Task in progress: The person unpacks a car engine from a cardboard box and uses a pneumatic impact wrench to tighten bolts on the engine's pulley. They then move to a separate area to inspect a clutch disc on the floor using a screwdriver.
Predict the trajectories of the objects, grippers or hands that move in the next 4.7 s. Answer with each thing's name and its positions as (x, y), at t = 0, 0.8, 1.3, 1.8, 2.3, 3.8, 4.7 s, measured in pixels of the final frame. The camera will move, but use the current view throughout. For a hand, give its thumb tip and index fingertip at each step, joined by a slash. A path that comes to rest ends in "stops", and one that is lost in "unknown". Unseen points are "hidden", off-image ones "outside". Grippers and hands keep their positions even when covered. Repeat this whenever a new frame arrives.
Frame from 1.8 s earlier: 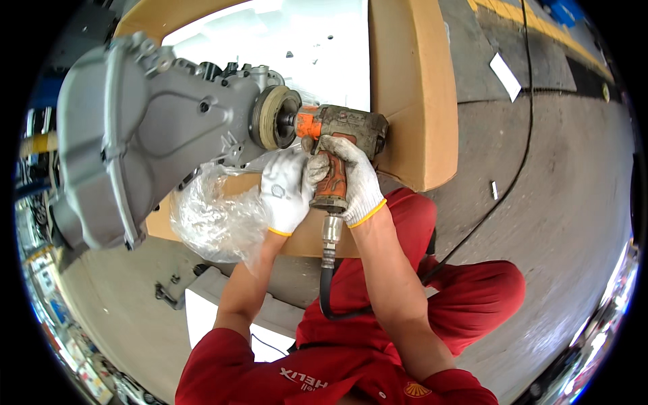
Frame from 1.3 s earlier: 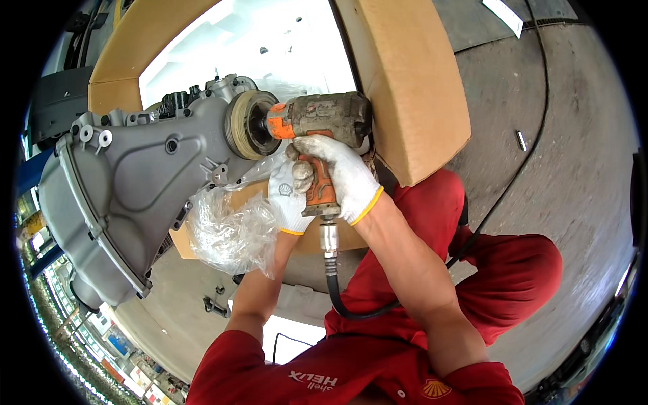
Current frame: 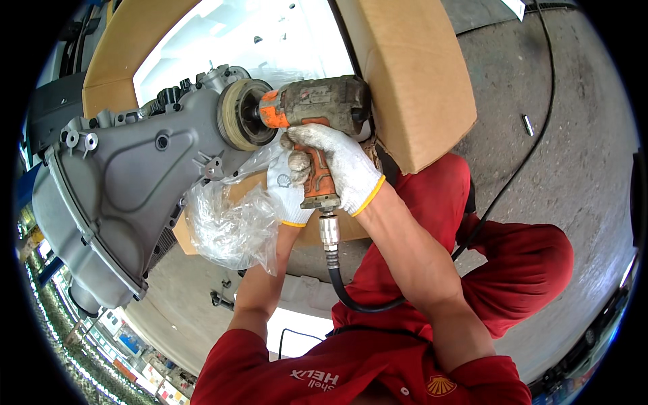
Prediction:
orange and gray pneumatic impact wrench: (313, 117) (315, 116) (313, 116) (313, 114) (317, 112) (313, 115) (602, 171)
left hand: (322, 165)/(314, 157) (295, 161)/(295, 149) (297, 161)/(295, 148) (287, 160)/(290, 147) (285, 158)/(286, 146) (317, 148)/(313, 143) (315, 148)/(314, 140)
right hand: (298, 129)/(294, 135) (294, 131)/(287, 134) (297, 127)/(284, 129) (294, 130)/(282, 133) (294, 128)/(285, 132) (314, 116)/(299, 119) (608, 184)/(620, 139)

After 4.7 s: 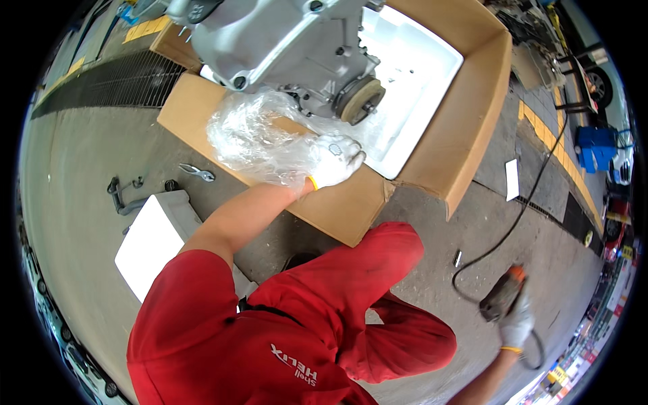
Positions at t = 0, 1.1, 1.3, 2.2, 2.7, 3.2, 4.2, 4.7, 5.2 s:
left hand: (358, 156)/(357, 151) (359, 155)/(353, 149) (360, 154)/(352, 148) (362, 156)/(353, 155) (362, 141)/(358, 138) (353, 112)/(372, 109) (353, 106)/(369, 98) (356, 110)/(369, 102) (366, 154)/(363, 141)
right hand: (504, 305)/(527, 283) (520, 182)/(529, 164) (412, 98)/(414, 91) (409, 92)/(396, 99) (371, 76)/(384, 87) (380, 86)/(392, 90) (389, 85)/(391, 87) (386, 90)/(391, 84) (377, 79)/(400, 92)

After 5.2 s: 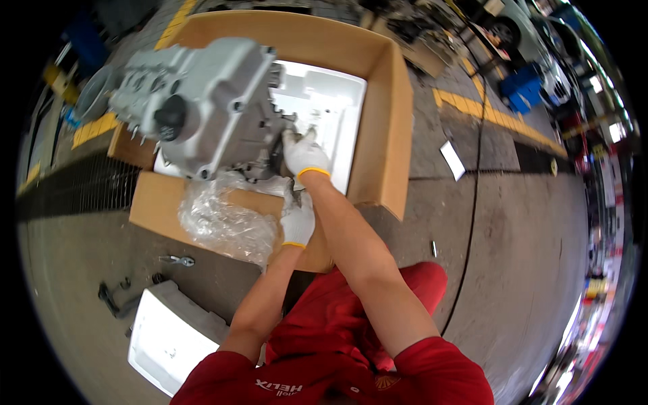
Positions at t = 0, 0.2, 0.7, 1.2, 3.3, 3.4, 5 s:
silver car engine: (202, 109) (202, 109) (202, 109) (202, 109) (202, 109) (202, 109) (191, 121)
short dark impact socket: hidden hidden (447, 250) (397, 264) (405, 255) stops
left hand: (311, 198)/(305, 189) (314, 212)/(311, 202) (313, 206)/(311, 196) (308, 205)/(303, 196) (317, 327)/(288, 320) (300, 338)/(275, 330) (117, 129)/(127, 151)
right hand: (295, 135)/(317, 137) (305, 180)/(308, 171) (465, 239)/(449, 234) (396, 269)/(396, 266) (479, 340)/(475, 346) (481, 342)/(478, 348) (258, 61)/(290, 85)

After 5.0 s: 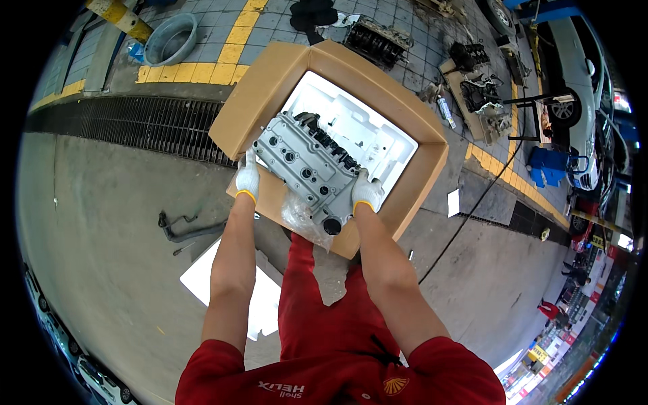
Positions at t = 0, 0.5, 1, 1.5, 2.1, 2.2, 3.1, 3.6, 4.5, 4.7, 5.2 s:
silver car engine: (309, 167) (310, 168) (294, 163) (294, 156) (330, 184) (335, 192) (346, 188) stops
left hand: (247, 150)/(246, 157) (273, 142)/(254, 141) (264, 138)/(256, 137) (253, 129)/(246, 134) (300, 175)/(274, 174) (312, 191)/(284, 192) (335, 195)/(309, 188) (321, 224)/(297, 207) (244, 290)/(239, 282) (244, 287)/(238, 279) (232, 267)/(232, 267)
right hand: (365, 169)/(375, 181) (370, 171)/(374, 182) (363, 170)/(371, 177) (358, 163)/(368, 168) (392, 190)/(391, 194) (398, 199)/(396, 202) (410, 197)/(413, 199) (410, 207)/(418, 208) (383, 275)/(381, 274) (378, 297)/(374, 298) (378, 285)/(375, 284)

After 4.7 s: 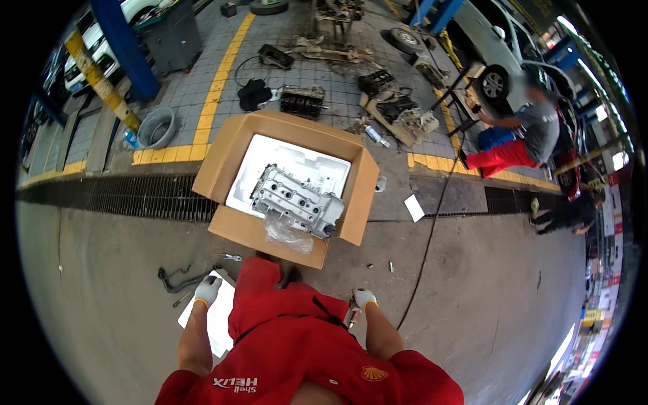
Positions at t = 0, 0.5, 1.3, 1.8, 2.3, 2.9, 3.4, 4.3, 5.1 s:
left hand: (219, 280)/(215, 279) (214, 279)/(215, 281) (234, 243)/(232, 247) (306, 252)/(301, 249) (341, 239)/(333, 236) (411, 186)/(403, 187) (404, 187)/(398, 191) (439, 139)/(431, 142) (437, 105)/(437, 110)
right hand: (353, 290)/(352, 295) (352, 282)/(351, 284) (348, 345)/(341, 348) (396, 347)/(391, 346) (391, 343)/(387, 344) (464, 264)/(459, 265) (483, 240)/(483, 241) (497, 170)/(498, 171) (474, 76)/(471, 80)

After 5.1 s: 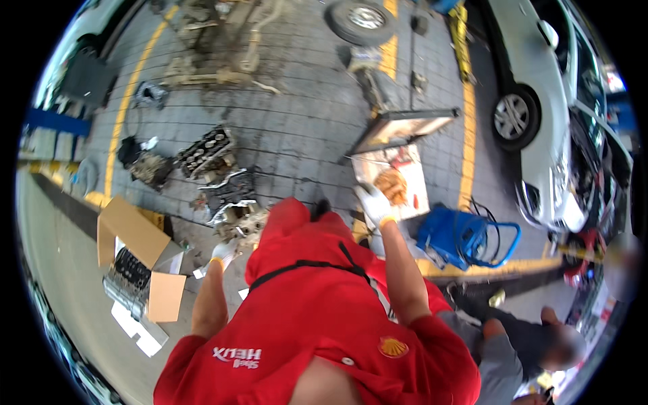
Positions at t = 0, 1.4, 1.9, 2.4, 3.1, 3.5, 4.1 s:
bent metal sway bar: (269, 18) (269, 18) (269, 18) (269, 15) (275, 15) (292, 17) (315, 29)
left hand: (230, 242)/(233, 246) (215, 60)/(225, 67) (190, 57)/(199, 73) (189, 60)/(195, 64) (194, 62)/(196, 67) (209, 69)/(213, 76) (227, 79)/(235, 85)
right hand: (353, 187)/(353, 186) outside outside outside outside outside outside

